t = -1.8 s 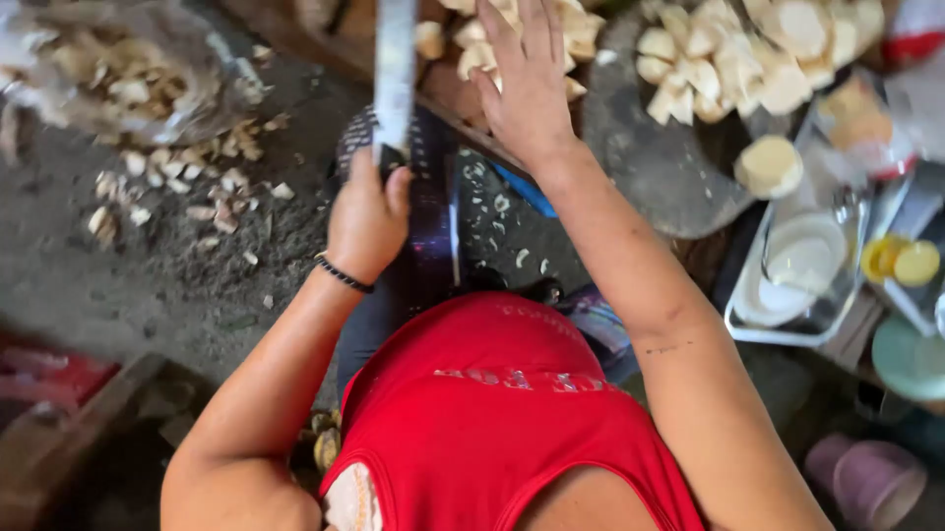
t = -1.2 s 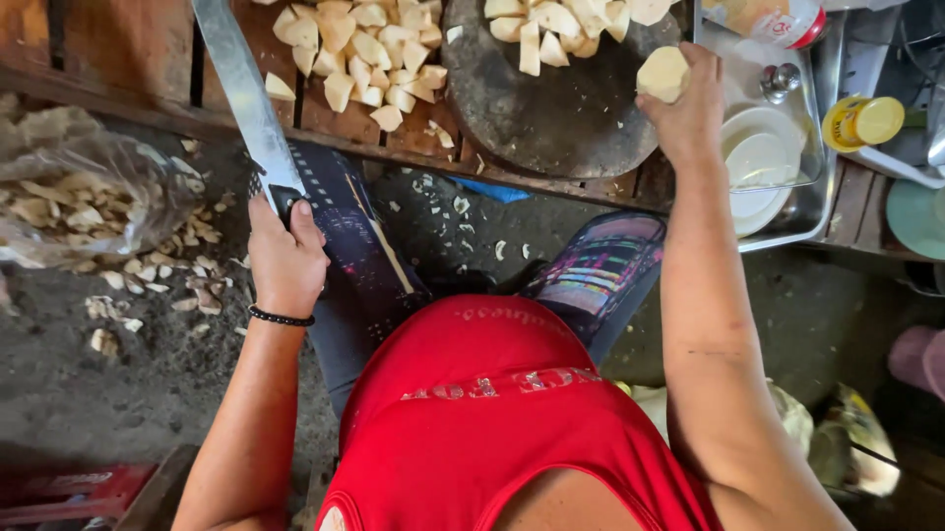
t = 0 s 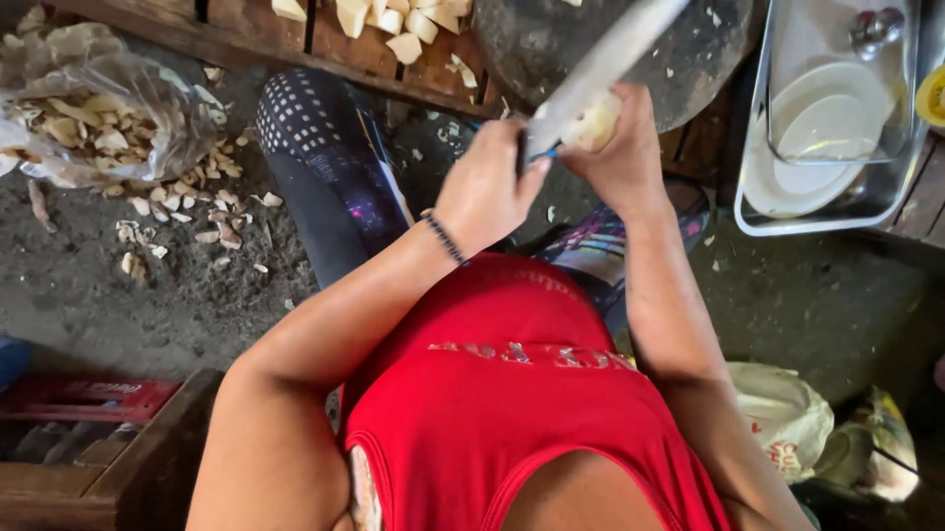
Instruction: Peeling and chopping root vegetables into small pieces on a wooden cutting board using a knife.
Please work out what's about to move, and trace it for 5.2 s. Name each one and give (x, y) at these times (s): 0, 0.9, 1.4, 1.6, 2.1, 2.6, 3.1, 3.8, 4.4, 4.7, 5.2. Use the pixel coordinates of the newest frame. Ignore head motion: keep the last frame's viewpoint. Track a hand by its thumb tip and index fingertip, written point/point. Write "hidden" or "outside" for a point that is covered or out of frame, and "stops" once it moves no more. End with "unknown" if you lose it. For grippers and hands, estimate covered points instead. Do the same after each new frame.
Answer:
large kitchen knife: (594, 77) (611, 56) (523, 126) (503, 128) (495, 139) (523, 125) (520, 133) (598, 87) (669, 56) (671, 53) (654, 63)
peeled root vegetable chunk: (594, 121) (594, 118) (643, 115) (657, 124) (650, 113) (625, 86) (628, 73) (622, 77) (628, 60) stops
left hand: (541, 160)/(528, 136) (583, 98)/(561, 97) (470, 198)/(467, 188) (461, 189)/(461, 200) (462, 221)/(446, 201) (471, 207)/(473, 178) (465, 215)/(459, 194) (519, 178)/(511, 145) (547, 140)/(560, 111) (548, 131)/(564, 106) (530, 140)/(542, 127)
right hand: (560, 154)/(610, 89) (564, 124)/(605, 107) (679, 122)/(640, 104) (701, 122)/(624, 110) (695, 110)/(622, 93) (646, 74)/(668, 42) (604, 105)/(649, 42) (597, 119)/(647, 46) (604, 109)/(635, 45) (605, 103)/(631, 65) (607, 105)/(624, 67)

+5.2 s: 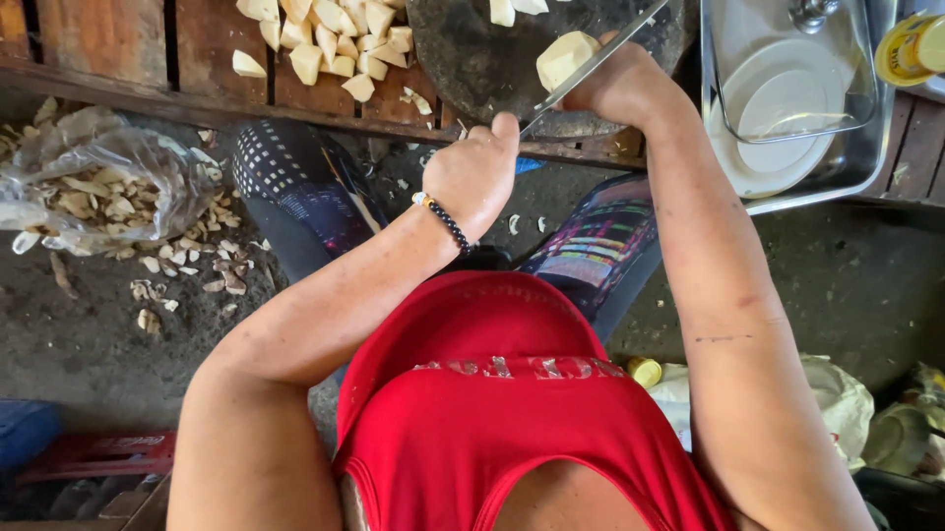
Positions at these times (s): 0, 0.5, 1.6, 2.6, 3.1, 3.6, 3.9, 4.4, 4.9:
large kitchen knife: (591, 66) (594, 68) (599, 62) (553, 22) (418, 54) (500, 73) (516, 61) (551, 43) (452, 16)
peeled root vegetable chunk: (569, 63) (568, 64) (567, 67) (623, 55) stops
round peeled root half: hidden hidden hidden (506, 30) (502, 35) (515, 85) (516, 86) (537, 69) (516, 46)
left hand: (487, 154)/(496, 141) (488, 160)/(505, 135) (483, 168)/(505, 127) (498, 96)/(482, 82) (398, 157)/(373, 162) (453, 150)/(434, 139) (458, 135)/(445, 130) (471, 129)/(478, 87) (415, 130)/(402, 129)
right hand: (557, 112)/(570, 74) (555, 109)/(564, 78) (548, 108)/(566, 83) (589, 88)/(657, 18) (472, 63)/outside (498, 129)/(542, 46) (501, 119)/(531, 62) (525, 102)/(553, 57) (501, 70)/(516, 24)

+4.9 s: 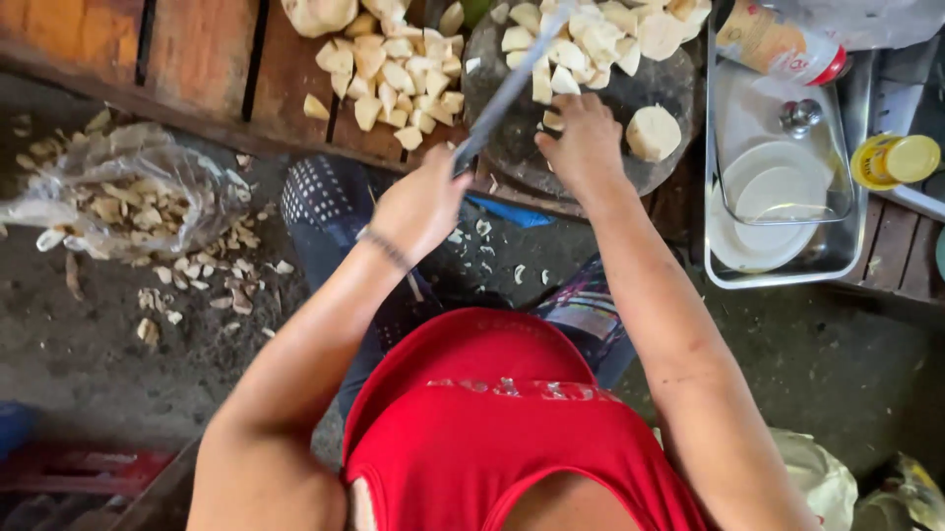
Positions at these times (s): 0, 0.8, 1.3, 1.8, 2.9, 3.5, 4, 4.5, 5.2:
large kitchen knife: (509, 89) (378, 119) (374, 118) (364, 109) (365, 107) (371, 109) (571, 133) (560, 147) (565, 140)
peeled root vegetable chunk: (653, 133) (653, 133) (653, 133) hidden (647, 123) (577, 156) (562, 151) (567, 149) (571, 141)
round peeled root half: (555, 118) (536, 62) (574, 135) (594, 62) hidden hidden hidden hidden hidden
left hand: (464, 177)/(450, 175) (370, 220)/(359, 220) (364, 212)/(357, 215) (364, 207)/(359, 214) (365, 204)/(361, 212) (373, 213)/(363, 209) (509, 196)/(492, 184) (513, 182)/(489, 168) (519, 173)/(494, 161)
right hand: (539, 136)/(556, 101) (510, 95)/(514, 87) (552, 165)/(575, 124) (627, 43)/(600, 43) (633, 145)/(651, 108) (581, 170)/(596, 138) (564, 169)/(596, 128) (568, 171)/(623, 65) (568, 190)/(608, 67)

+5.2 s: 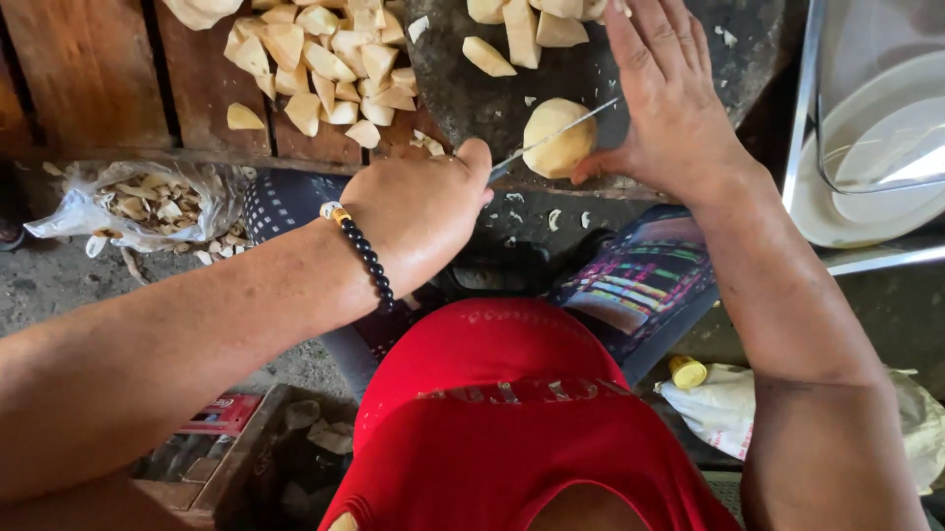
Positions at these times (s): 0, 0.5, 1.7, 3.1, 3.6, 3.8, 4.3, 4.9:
large kitchen knife: (549, 139) (566, 132) (547, 121) (563, 153) (584, 109) (609, 92) (607, 119) (616, 108)
peeled root vegetable chunk: (560, 139) (562, 135) (611, 142) (565, 147) (563, 147) (578, 165) (579, 156) (581, 153)
left hand: (488, 195)/(453, 182) (501, 198)/(468, 187) (478, 224)/(455, 215) (519, 228)/(491, 203) (521, 200)/(501, 191) (532, 198)/(509, 189) (531, 220)/(504, 213) (544, 196)/(529, 191)
right hand: (572, 183)/(615, 5) (570, 194)/(626, 14) (618, 178)/(652, 110) (564, 183)/(607, 43) (547, 175)/(633, 57) (552, 183)/(583, 140) (576, 175)/(600, 151) (570, 172)/(608, 139)

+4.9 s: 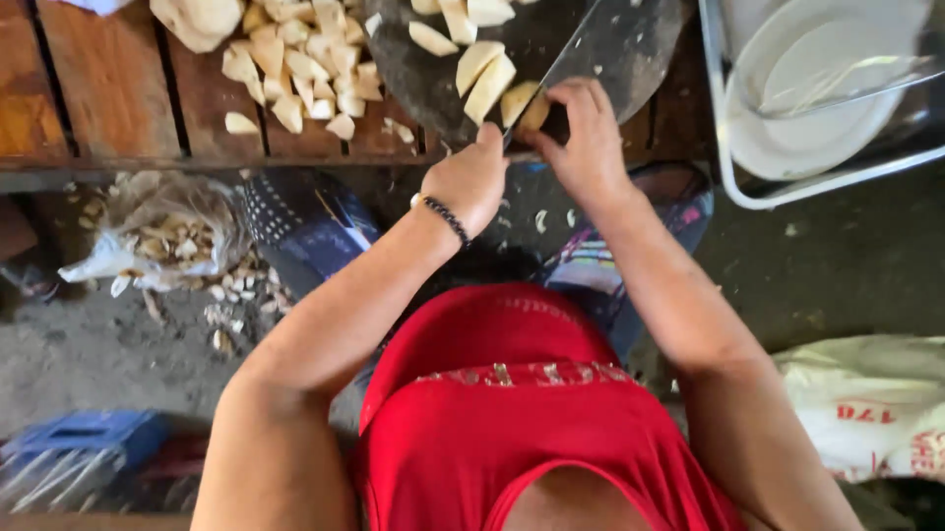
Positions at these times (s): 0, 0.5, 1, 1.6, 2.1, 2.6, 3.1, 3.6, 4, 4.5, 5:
large kitchen knife: (552, 71) (333, 111) (284, 122) (272, 125) (273, 123) (279, 117) (270, 116) (266, 120) (265, 118) (282, 114) (511, 92)
peeled root vegetable chunk: (524, 108) (564, 107) outside outside stops
root vegetable wedge: (477, 63) (477, 63) (477, 63) (477, 63) (477, 63) (477, 63) (477, 63) (477, 63) (477, 63) (493, 90) (493, 100)
thick root vegetable slice: (489, 87) (489, 87) (489, 87) (489, 87) (489, 87) (489, 87) (547, 70) outside hidden hidden hidden
left hand: (504, 159)/(491, 158) (344, 231)/(329, 229) (314, 227)/(303, 231) (306, 225)/(303, 238) (307, 222)/(306, 236) (308, 217)/(318, 225) (306, 216)/(312, 219) (307, 222)/(304, 232) (304, 218)/(305, 233) (319, 220)/(314, 217) (457, 183)/(431, 169)
right hand: (522, 131)/(549, 97) (533, 106)/(543, 69) (559, 11)/outside outside outside (481, 90)/(486, 13) (543, 93)/(561, 37) outside outside (497, 107)/(505, 74) (524, 110)/(564, 38)

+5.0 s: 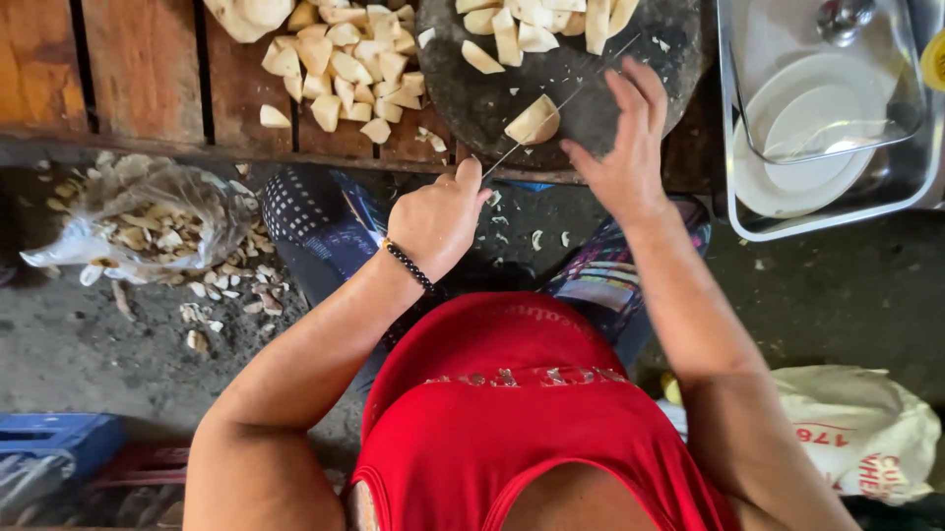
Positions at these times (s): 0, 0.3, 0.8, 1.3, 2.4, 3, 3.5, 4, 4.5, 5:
large kitchen knife: (549, 115) (533, 134) (534, 121) (341, 148) (295, 132) (224, 150) (237, 142) (283, 136) (560, 129) (584, 108)
root vegetable wedge: (533, 121) (537, 118) (534, 116) (535, 111) outside hidden hidden hidden hidden hidden
knobby peeled root vegetable: (248, 15) (248, 15) (248, 15) (248, 15) (248, 15) (248, 15) (240, 17) (521, 90) (586, 145) (581, 118)
left hand: (488, 195)/(464, 179) (483, 194)/(464, 178) (487, 188)/(469, 172) (342, 252)/(323, 241) (322, 246)/(312, 233) (282, 242)/(295, 234) (291, 243)/(301, 236) (323, 232)/(313, 221) (497, 217)/(482, 201) (486, 203)/(497, 176)
right hand: (558, 133)/(612, 72) (537, 151)/(546, 50) (532, 142)/(577, 42) (527, 139)/(538, 95) (569, 3)/outside (295, 26)/outside (232, 50)/outside (530, 84)/(530, 29) (564, 173)/(607, 106) (560, 143)/(598, 106)

